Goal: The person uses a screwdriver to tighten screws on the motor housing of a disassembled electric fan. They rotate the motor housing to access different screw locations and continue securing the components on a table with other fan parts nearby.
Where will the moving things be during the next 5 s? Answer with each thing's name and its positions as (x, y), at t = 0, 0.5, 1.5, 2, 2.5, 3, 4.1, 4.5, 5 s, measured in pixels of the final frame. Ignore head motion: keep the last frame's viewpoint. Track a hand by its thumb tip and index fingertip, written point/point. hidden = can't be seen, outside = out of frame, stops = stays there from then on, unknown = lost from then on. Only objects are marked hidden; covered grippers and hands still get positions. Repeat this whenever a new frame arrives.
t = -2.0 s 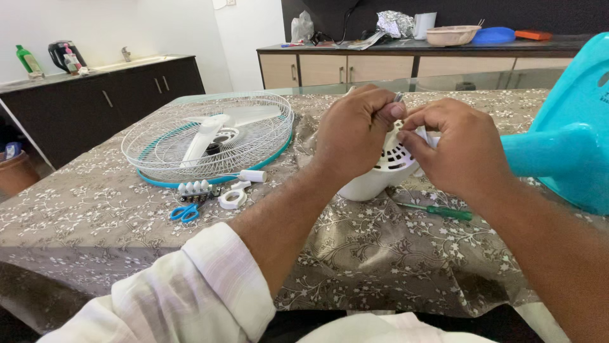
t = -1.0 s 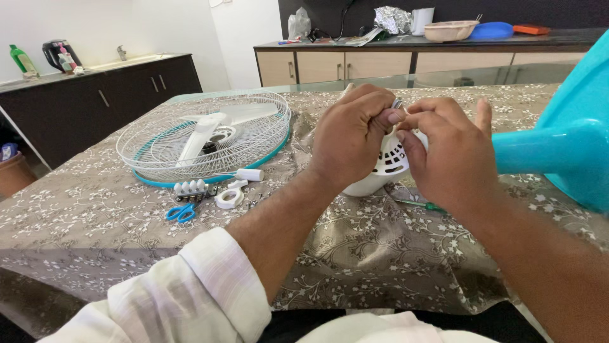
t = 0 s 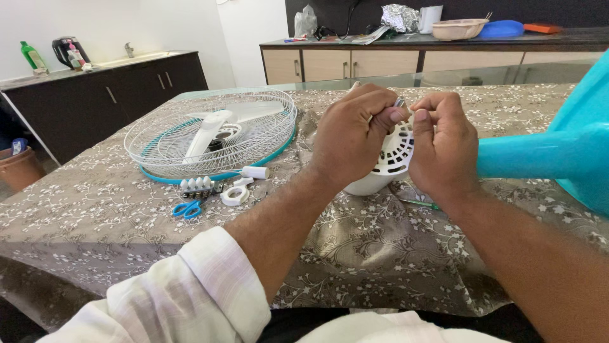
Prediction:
teal fan body with white motor housing: (512, 157) (511, 158) (522, 156) (522, 156) (523, 158) (530, 160) (533, 173) stops
left hand: (405, 109)/(399, 106) (402, 105)/(392, 113) (406, 106)/(401, 108) (410, 105)/(404, 111) (411, 107)/(407, 108) (416, 108)/(414, 108) (410, 103)/(406, 103) stops
right hand: (418, 109)/(421, 107) (411, 112)/(417, 109) (409, 135)/(409, 129) (407, 134)/(412, 123) (414, 138)/(420, 132) (417, 144)/(425, 136) (410, 143)/(410, 134) (411, 142)/(412, 134) (411, 143)/(414, 127)

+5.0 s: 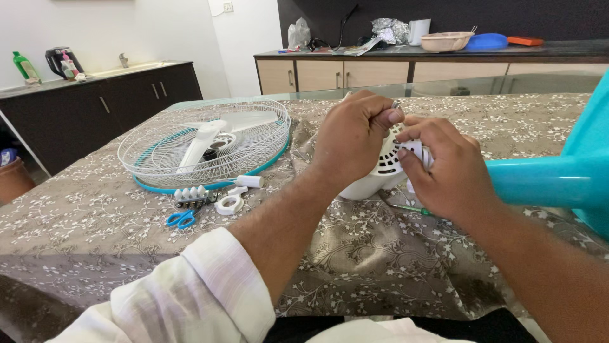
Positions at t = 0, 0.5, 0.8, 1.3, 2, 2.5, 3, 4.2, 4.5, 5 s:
teal fan body with white motor housing: (512, 181) (516, 174) (515, 175) (514, 172) (508, 166) (513, 170) (506, 165) (500, 160) (502, 161) (528, 157)
green screwdriver: (425, 212) (425, 212) (425, 212) (425, 212) (425, 212) (425, 212) (425, 212) (425, 212) (425, 210) (439, 116)
left hand: (398, 111)/(395, 114) (391, 95)/(389, 101) (395, 95)/(384, 108) (395, 172)/(333, 95) (392, 161)/(332, 107) (390, 104)/(366, 84) (393, 103)/(385, 110) (389, 103)/(384, 108) (389, 103)/(384, 110) (383, 102)/(383, 111)
right hand: (399, 153)/(402, 137) (381, 173)/(394, 126) (391, 193)/(396, 126) (387, 185)/(398, 125) (386, 181)/(388, 128) (386, 179)/(395, 130) (386, 177)/(392, 129) (416, 207)/(427, 195) (427, 219)/(422, 203) (410, 139)/(416, 128)

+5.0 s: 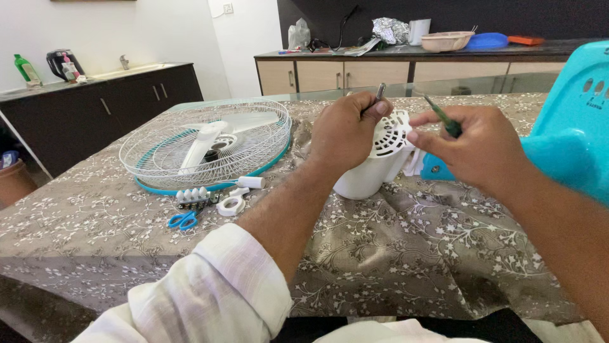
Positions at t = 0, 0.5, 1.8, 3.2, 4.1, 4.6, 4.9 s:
teal fan body with white motor housing: (533, 157) (531, 152) (474, 169) (503, 163) (500, 171) (508, 164) (501, 161)
green screwdriver: (442, 116) (402, 108) (431, 81) (452, 162) (431, 192) (447, 184) (470, 156)
left hand: (386, 103)/(386, 111) (381, 106)/(387, 97) (395, 127)/(385, 92) (392, 116)/(380, 110) (378, 132)/(401, 137) (401, 146)/(409, 150) (377, 159)/(378, 165)
right hand: (413, 139)/(419, 129) (388, 130)/(403, 115) (397, 100)/(398, 113) (418, 165)/(405, 160) (410, 175)/(396, 167) (421, 165)/(409, 159) (440, 156)/(434, 167)

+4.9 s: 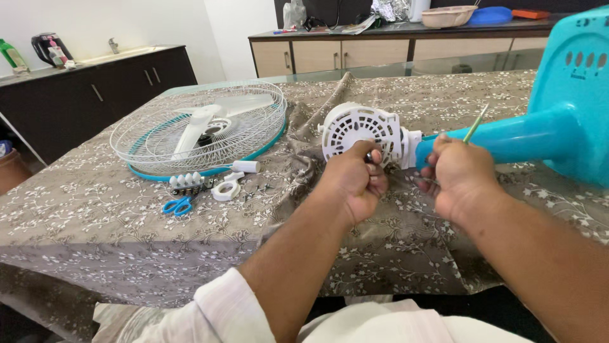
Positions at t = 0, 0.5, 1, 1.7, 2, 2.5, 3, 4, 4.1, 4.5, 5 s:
teal fan body with white motor housing: (501, 140) (495, 150) (492, 151) (495, 149) (493, 151) (492, 151) (493, 152) (490, 153) (490, 153) (490, 154) (495, 150)
green screwdriver: (469, 135) (392, 162) (392, 171) (406, 153) (382, 134) (385, 131) (377, 139) (373, 146) (373, 145) (374, 144) (389, 140)
left hand: (374, 141)/(375, 147) (363, 158)/(373, 165) (364, 168)/(371, 173) (368, 167)/(379, 178) (369, 169)/(376, 178) (370, 168)/(378, 176) (371, 170)/(378, 179) (372, 170)/(375, 184) (372, 170)/(375, 184) (372, 170)/(376, 184) (374, 170)/(383, 178)
right hand: (439, 137)/(433, 148) (378, 157)/(381, 146) (392, 167)/(389, 153) (393, 138)/(399, 135) (361, 141)/(365, 139) (369, 142)/(372, 138) (359, 150)/(364, 149) (358, 155)/(377, 150) (361, 155)/(376, 151) (359, 151)/(375, 152) (371, 143)/(382, 154)

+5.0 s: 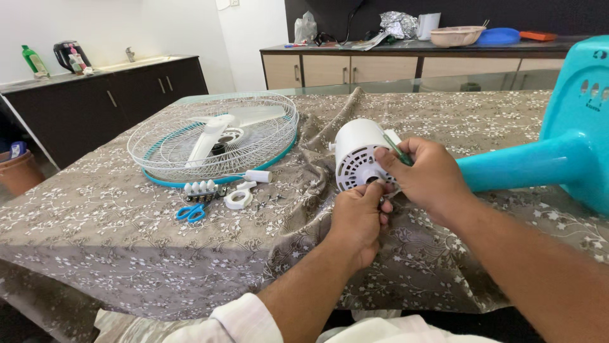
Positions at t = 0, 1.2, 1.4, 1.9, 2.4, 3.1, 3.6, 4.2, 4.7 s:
green screwdriver: (399, 152) (386, 175) (389, 182) (398, 187) (394, 186) (405, 190) (399, 191) (387, 190) (378, 189)
left hand: (383, 182)/(392, 190) (382, 182)/(388, 196) (383, 183)/(389, 197) (383, 183)/(392, 193) (383, 183)/(397, 190) (384, 184)/(397, 192) (382, 177)/(378, 199) (388, 185)/(388, 218) (377, 193)/(386, 203)
right hand: (381, 155)/(391, 166) (392, 178)/(402, 169) (396, 177)/(392, 187) (388, 171)/(387, 176) (394, 176)/(387, 178) (393, 175)/(395, 188) (396, 175)/(392, 183) (383, 165)/(375, 183) (382, 172)/(384, 186)

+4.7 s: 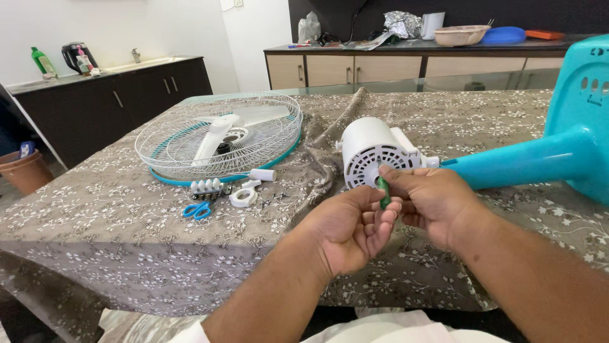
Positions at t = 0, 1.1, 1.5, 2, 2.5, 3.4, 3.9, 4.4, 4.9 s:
green screwdriver: (383, 188) (379, 189) (376, 187) (378, 193) (418, 190) (394, 187) (384, 196) (279, 196) (286, 197)
switch block with white push buttons: (207, 190) (207, 190) (207, 190) (207, 190) (207, 190) (207, 190) (207, 190) (202, 190) (181, 180)
left hand: (382, 192)/(391, 202) (370, 195)/(389, 201) (375, 195)/(381, 202) (380, 196)/(388, 209) (303, 183)/(300, 187) (274, 206)/(270, 203) (297, 215)/(286, 207) (218, 195)/(196, 174) (191, 184)/(177, 180)
right hand: (387, 171)/(388, 185) (378, 172)/(380, 186) (375, 174)/(379, 190) (372, 172)/(378, 194) (406, 168)/(398, 181) (379, 210)/(396, 209) (365, 198)/(388, 211) (283, 204)/(286, 200) (282, 201)/(280, 188)

